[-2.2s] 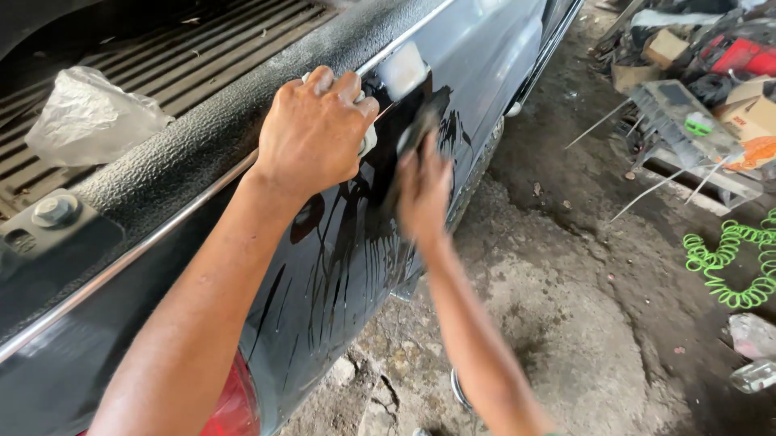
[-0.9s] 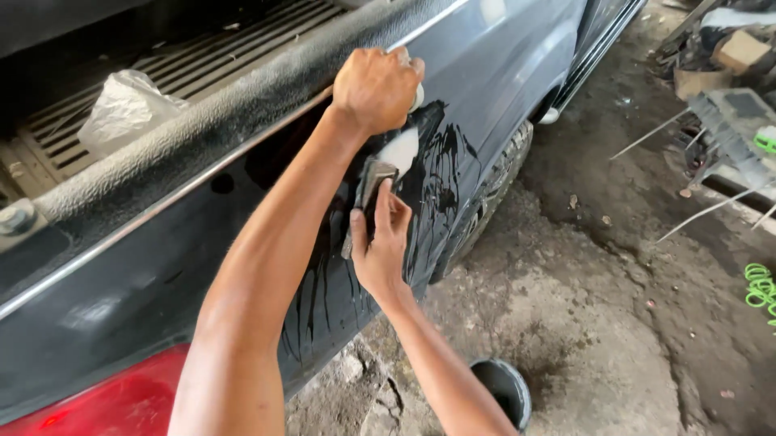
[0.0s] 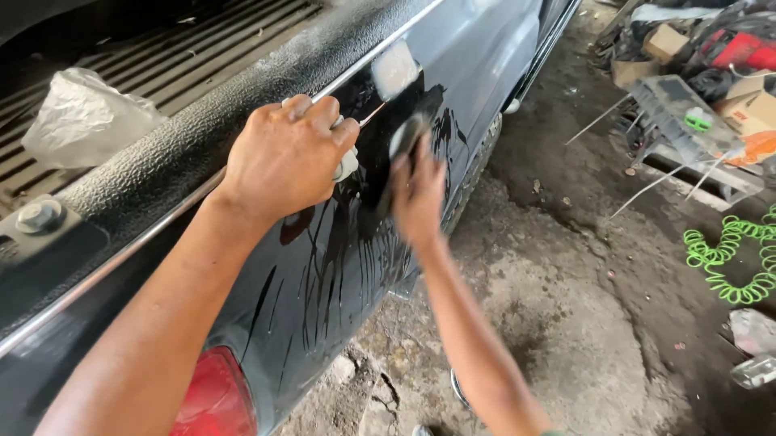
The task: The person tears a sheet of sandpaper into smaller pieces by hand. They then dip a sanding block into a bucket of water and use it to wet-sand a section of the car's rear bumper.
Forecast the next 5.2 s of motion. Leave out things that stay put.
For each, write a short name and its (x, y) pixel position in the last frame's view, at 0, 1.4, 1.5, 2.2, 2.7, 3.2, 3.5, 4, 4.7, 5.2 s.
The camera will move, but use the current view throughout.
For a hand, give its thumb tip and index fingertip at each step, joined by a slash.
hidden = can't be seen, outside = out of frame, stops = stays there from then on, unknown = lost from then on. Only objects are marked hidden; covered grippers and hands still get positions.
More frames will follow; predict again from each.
dark sanding block with sandpaper: (406, 157) (381, 177) (413, 130) (429, 126) (383, 178) (420, 137) (423, 136) (394, 167) (428, 140) (390, 172)
right hand: (407, 157)/(432, 127) (383, 182)/(402, 149) (405, 150)/(426, 120) (414, 139)/(431, 116) (382, 182)/(406, 149) (408, 151)/(435, 127) (413, 146)/(435, 123) (390, 169)/(406, 147) (414, 147)/(434, 126) (405, 158)/(429, 133)

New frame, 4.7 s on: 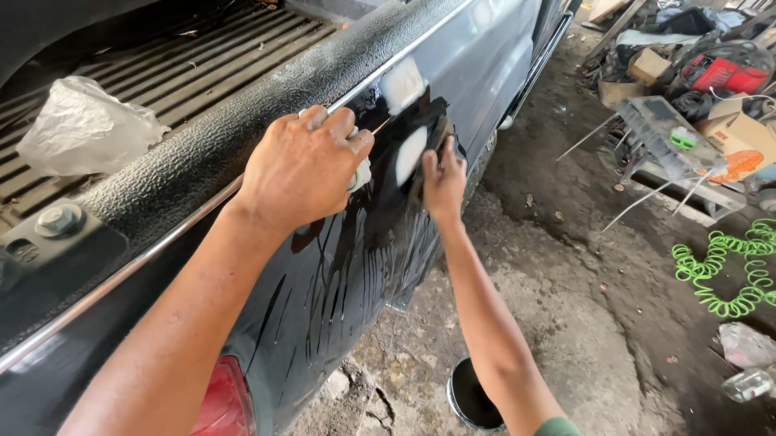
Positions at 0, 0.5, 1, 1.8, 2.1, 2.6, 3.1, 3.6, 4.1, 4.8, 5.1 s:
dark sanding block with sandpaper: (434, 153) (397, 184) (444, 135) (396, 184) (399, 183) (430, 126) (392, 195) (429, 132) (396, 186) (396, 182) (395, 189)
right hand: (421, 160)/(440, 139) (413, 170)/(436, 146) (430, 144)/(451, 121) (409, 166)/(432, 143) (412, 163)/(425, 144) (416, 142)/(438, 114) (398, 181)/(421, 149) (421, 144)/(443, 118) (406, 165)/(430, 130) (400, 179)/(421, 145) (398, 181)/(419, 149)

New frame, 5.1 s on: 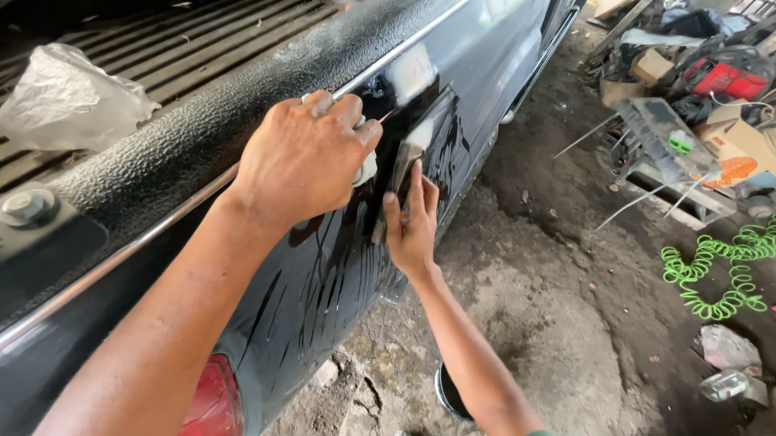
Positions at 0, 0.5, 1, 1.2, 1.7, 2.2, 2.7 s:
dark sanding block with sandpaper: (399, 187) (443, 122) (405, 191) (439, 132) (418, 176) (413, 163) (418, 152)
small pale wet cloth: (365, 165) (367, 167) (367, 166) (365, 166) (414, 123) (382, 146) (338, 178)
left hand: (345, 153)/(362, 133) (347, 155)/(363, 134) (344, 155)/(361, 134) (343, 160)/(360, 136) (401, 109)/(399, 99) unknown
right hand: (403, 178)/(427, 146) (435, 134)/(459, 108) (403, 186)/(429, 154) (428, 148)/(453, 121) (406, 185)/(435, 151) (406, 170)/(433, 141) (413, 162)/(439, 132)

